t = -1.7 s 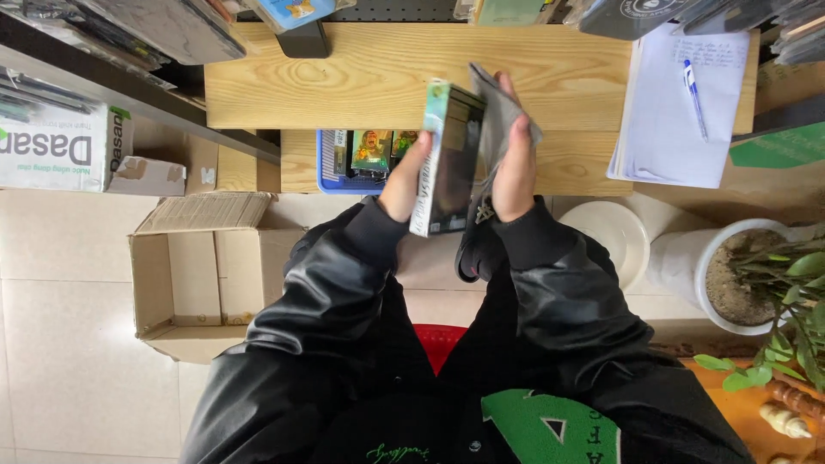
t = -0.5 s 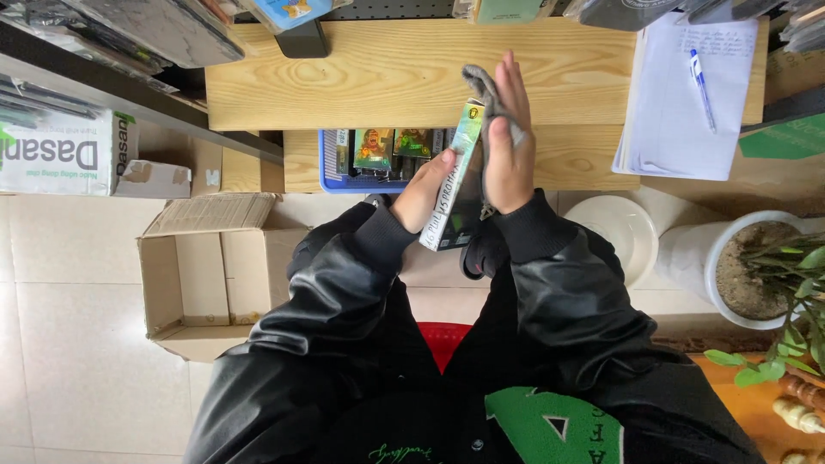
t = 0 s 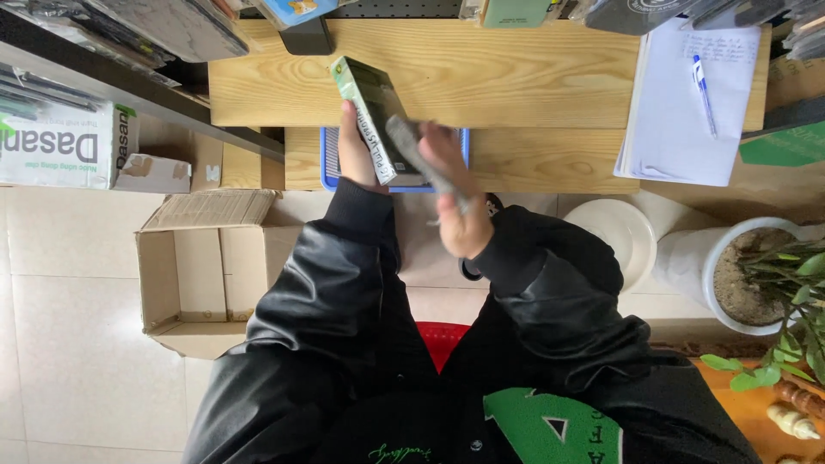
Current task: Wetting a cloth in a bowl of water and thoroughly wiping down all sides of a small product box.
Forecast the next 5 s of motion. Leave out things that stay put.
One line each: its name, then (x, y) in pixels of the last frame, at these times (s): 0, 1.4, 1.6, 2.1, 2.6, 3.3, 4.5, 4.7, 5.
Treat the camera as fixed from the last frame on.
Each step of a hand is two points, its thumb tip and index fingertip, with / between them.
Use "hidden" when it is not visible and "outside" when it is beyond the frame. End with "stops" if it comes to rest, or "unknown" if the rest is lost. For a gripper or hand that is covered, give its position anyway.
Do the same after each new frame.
small green product box: (380, 122) (447, 151) (406, 127) (420, 114) (439, 149) (426, 131) (354, 101) (352, 100) (397, 122)
gray cloth: (425, 161) (503, 123) (496, 126) (418, 194) (507, 121) (435, 180) (426, 179) (421, 177) (444, 158)
left hand: (353, 90)/(384, 88) (419, 126)/(439, 124) (378, 103)/(420, 94) (391, 113)/(427, 111) (415, 118)/(443, 127) (398, 117)/(428, 124) (316, 87)/(325, 75) (318, 92)/(313, 70) (371, 109)/(379, 79)
right hand: (450, 198)/(421, 142) (545, 95)/(514, 86) (534, 107)/(499, 88) (445, 256)/(406, 192) (531, 120)/(501, 80) (451, 227)/(425, 170) (445, 217)/(421, 165) (429, 214)/(412, 161) (446, 188)/(439, 140)

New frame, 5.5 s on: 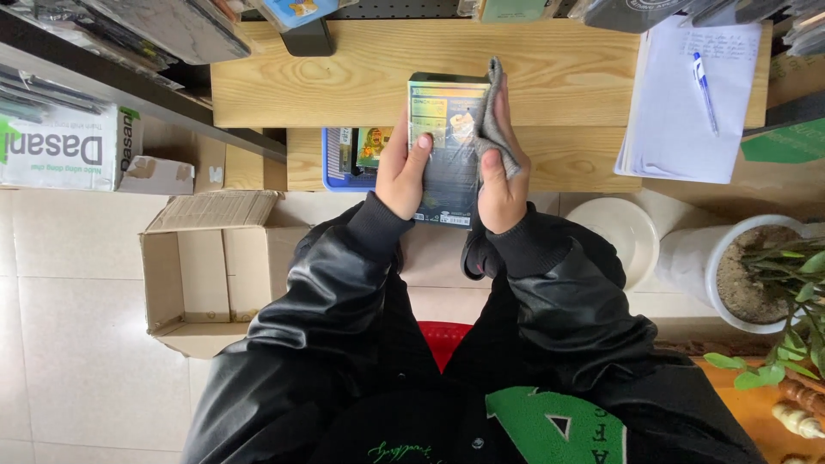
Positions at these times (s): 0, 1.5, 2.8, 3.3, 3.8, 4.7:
small green product box: (446, 151) (408, 117) (377, 101) (434, 143) (414, 123) (442, 149)
gray cloth: (494, 122) (408, 189) (403, 177) (464, 122) (461, 137) (475, 122)
left hand: (425, 134)/(421, 88) (377, 113)/(404, 97) (363, 100)/(349, 86) (434, 134)/(405, 100) (408, 109)/(377, 86) (444, 136)/(418, 101)
right hand: (492, 151)/(501, 92) (415, 246)/(387, 197) (408, 218)/(396, 168) (466, 147)/(466, 102) (478, 175)/(462, 118) (497, 144)/(483, 97)

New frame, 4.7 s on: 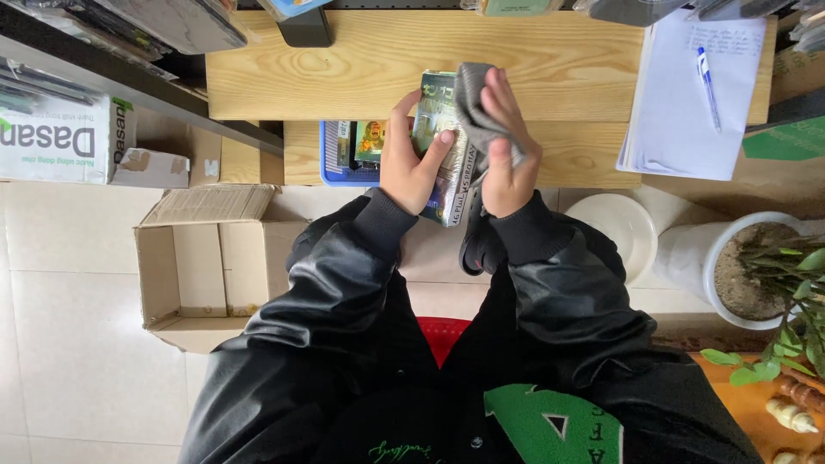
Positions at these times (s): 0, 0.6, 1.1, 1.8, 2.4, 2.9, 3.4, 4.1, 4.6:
small green product box: (445, 146) (470, 149) (460, 165) (473, 168) (476, 176) (460, 165) (456, 168) (423, 129) (449, 189)
gray cloth: (480, 119) (523, 104) (468, 133) (516, 129) (498, 134) (500, 143) (514, 131) (423, 173) (481, 117)
left hand: (446, 132)/(420, 96) (491, 186)/(441, 92) (486, 189)/(452, 107) (474, 215)/(474, 130) (473, 203)/(476, 126) (457, 180)/(462, 116) (433, 155)/(478, 126) (386, 109)/(440, 97) (436, 130)/(465, 155)
right hand: (502, 141)/(488, 92) (565, 107)/(539, 89) (500, 172)/(465, 126) (553, 145)/(496, 113) (535, 180)/(485, 135) (539, 183)/(497, 125) (550, 119)/(522, 109) (401, 227)/(393, 162) (499, 125)/(491, 74)

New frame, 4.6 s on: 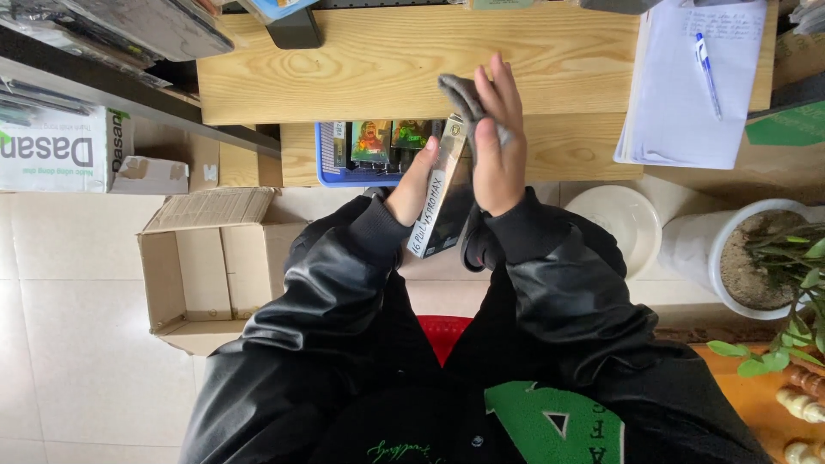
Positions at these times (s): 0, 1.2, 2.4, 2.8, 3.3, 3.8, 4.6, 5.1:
small green product box: (442, 187) (398, 139) (430, 162) (350, 118) (414, 153) (434, 164) (415, 167) (442, 168)
gray cloth: (469, 113) (488, 110) (480, 124) (377, 181) (423, 142) (476, 124) (425, 140) (499, 105)
left hand: (426, 128)/(457, 151) (349, 99)/(412, 89) (402, 107)/(436, 90) (306, 87)/(345, 68) (389, 91)/(427, 85) (405, 115)/(436, 92) (394, 110)/(433, 96) (445, 149)/(435, 90)
right hand: (487, 121)/(478, 69) (507, 150)/(482, 92) (512, 95)/(508, 91) (379, 239)/(358, 186) (411, 186)/(407, 127) (506, 97)/(487, 78) (415, 190)/(401, 132) (541, 102)/(507, 80)

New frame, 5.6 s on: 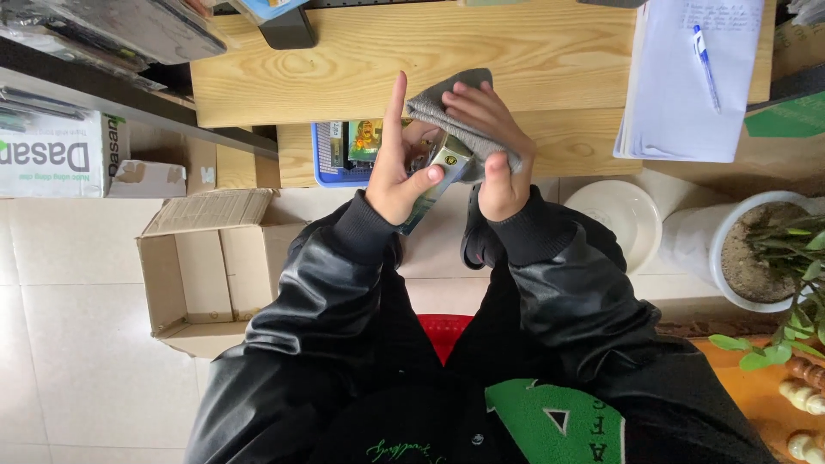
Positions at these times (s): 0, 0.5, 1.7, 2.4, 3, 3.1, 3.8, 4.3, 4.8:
small green product box: (436, 178) (434, 170) (343, 116) (324, 102) (370, 124) (367, 125) (363, 124) (342, 123) (326, 122)
gray cloth: (462, 119) (479, 124) (413, 199) (418, 185) (463, 138) (440, 140) (410, 156) (439, 143) (421, 184)
left hand: (439, 168)/(398, 78) (433, 160)/(400, 75) (272, 84)/(298, 77) (299, 137)/(241, 100) (309, 95)/(344, 80) (301, 103)/(340, 82) (286, 116)/(328, 90) (275, 121)/(316, 92) (294, 164)/(226, 115)
right hand: (500, 160)/(445, 115) (510, 125)/(461, 97) (451, 194)/(444, 175) (461, 152)/(408, 128) (487, 130)/(467, 101) (450, 190)/(416, 112) (382, 226)/(375, 168) (460, 127)/(450, 116) (464, 154)/(397, 124)

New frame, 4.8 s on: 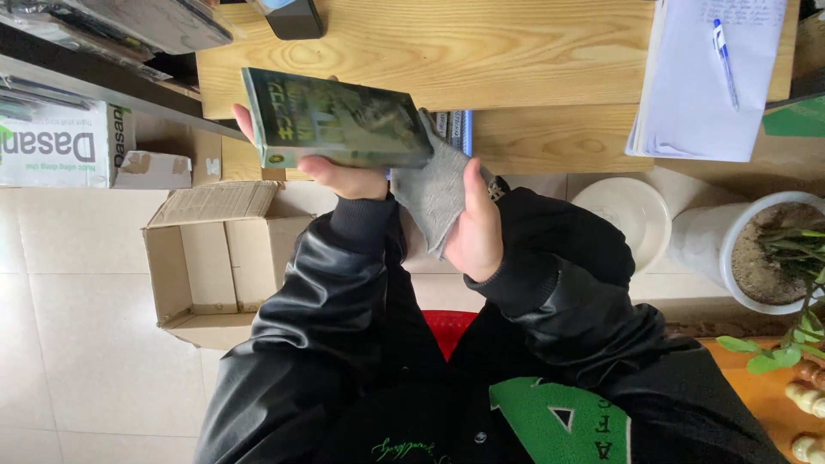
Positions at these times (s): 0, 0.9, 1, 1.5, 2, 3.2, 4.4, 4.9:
small green product box: (335, 120) (364, 141) (345, 130) (315, 106) (375, 104) (422, 134) (412, 115) (445, 193)
gray cloth: (432, 184) (451, 171) (441, 170) (435, 171) (392, 178) (456, 170) (413, 169) (468, 114)
left hand: (302, 163)/(234, 111) (360, 192)/(281, 136) (342, 181)/(263, 131) (338, 127)/(246, 88) (319, 84)/(389, 62) (400, 79)/(385, 93) (364, 93)/(430, 86) (445, 128)/(475, 107)
right hand: (477, 155)/(408, 122) (488, 125)/(429, 107) (478, 134)/(417, 112) (481, 133)/(440, 124) (385, 248)/(358, 195) (472, 124)/(472, 125) (395, 228)/(374, 172) (463, 142)/(465, 83)

